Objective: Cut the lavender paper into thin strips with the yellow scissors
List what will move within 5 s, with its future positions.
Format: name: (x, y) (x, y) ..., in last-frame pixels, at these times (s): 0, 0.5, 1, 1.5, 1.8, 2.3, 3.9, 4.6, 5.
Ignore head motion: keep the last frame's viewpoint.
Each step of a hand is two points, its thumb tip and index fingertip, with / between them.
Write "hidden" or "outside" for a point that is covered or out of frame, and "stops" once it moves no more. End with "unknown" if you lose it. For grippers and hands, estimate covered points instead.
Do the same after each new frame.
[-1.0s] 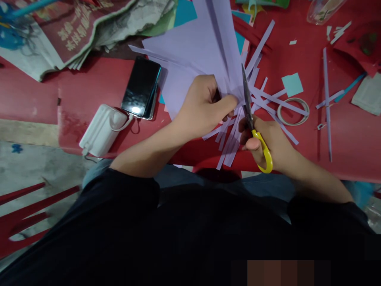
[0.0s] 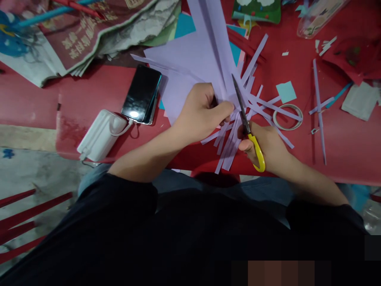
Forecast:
yellow-handled scissors: (248, 130) (244, 131) (245, 133) (247, 131) (248, 130) (249, 129) (258, 131) (254, 132) (252, 133)
folded lavender paper: (215, 46) (207, 41) (223, 47) (226, 48) (225, 49) (225, 51) (241, 59) (220, 62) (221, 63)
left hand: (234, 105)/(227, 117) (220, 80)/(213, 98) (233, 93)/(223, 108) (239, 97)/(229, 105) (239, 99)/(229, 108) (239, 99)/(228, 108) (252, 126)/(242, 131) (247, 97)/(231, 107) (243, 98)/(227, 108)
right hand: (237, 147)/(242, 139) (233, 146)/(241, 141) (235, 160)/(238, 138) (237, 156)/(239, 136) (240, 155)/(239, 137) (238, 149)/(242, 135) (246, 157)/(248, 147) unknown

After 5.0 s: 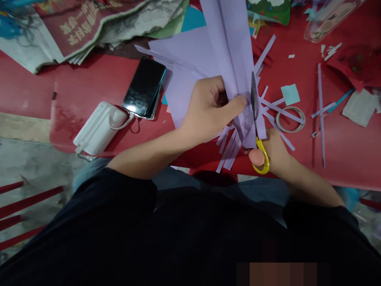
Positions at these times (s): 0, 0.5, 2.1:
folded lavender paper: (233, 60) (231, 60) (246, 62)
left hand: (252, 97)/(234, 107) (247, 96)/(233, 106) (250, 113)/(237, 120)
right hand: (239, 154)/(252, 151) (239, 155)/(254, 147) (245, 152)/(264, 146)

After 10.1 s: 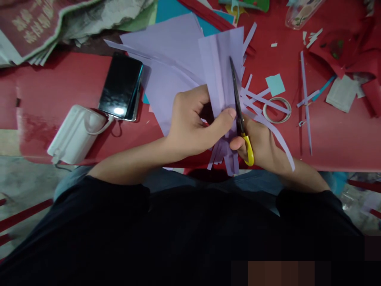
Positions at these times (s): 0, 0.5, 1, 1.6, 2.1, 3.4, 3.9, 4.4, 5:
yellow-handled scissors: (242, 126) (236, 129) (240, 127) (245, 124) (251, 116) (230, 131) (231, 131) (232, 130) (234, 128)
folded lavender paper: (223, 91) (217, 100) (223, 113) (231, 123) (229, 118) (176, 35) (178, 36) (195, 34) (197, 32)
left hand: (263, 118)/(236, 119) (225, 97)/(210, 97) (238, 100)/(218, 109) (248, 111)/(232, 118) (239, 105)/(226, 104) outside/(145, 29) outside/(155, 33) (208, 53)/(199, 81) (216, 61)/(202, 80)
right hand: (223, 147)/(235, 135) (222, 162)/(231, 133) unknown

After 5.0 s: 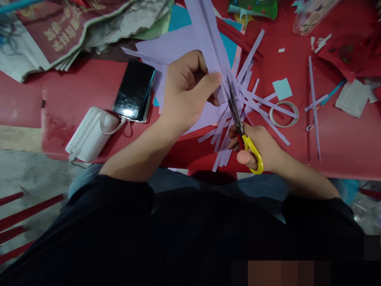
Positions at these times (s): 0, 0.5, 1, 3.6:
folded lavender paper: (210, 41) (212, 44) (212, 45) (230, 49)
left hand: (226, 68)/(212, 84) (226, 71)/(214, 88) (222, 70)/(212, 87) (245, 109)/(231, 110)
right hand: (240, 161)/(229, 140) (237, 155)/(229, 140) (241, 147)/(235, 141) (238, 150)/(233, 137)

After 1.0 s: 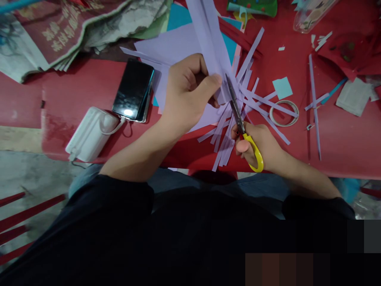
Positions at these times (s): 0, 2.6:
folded lavender paper: (210, 43) (229, 47)
left hand: (221, 68)/(211, 86) (244, 108)/(230, 109)

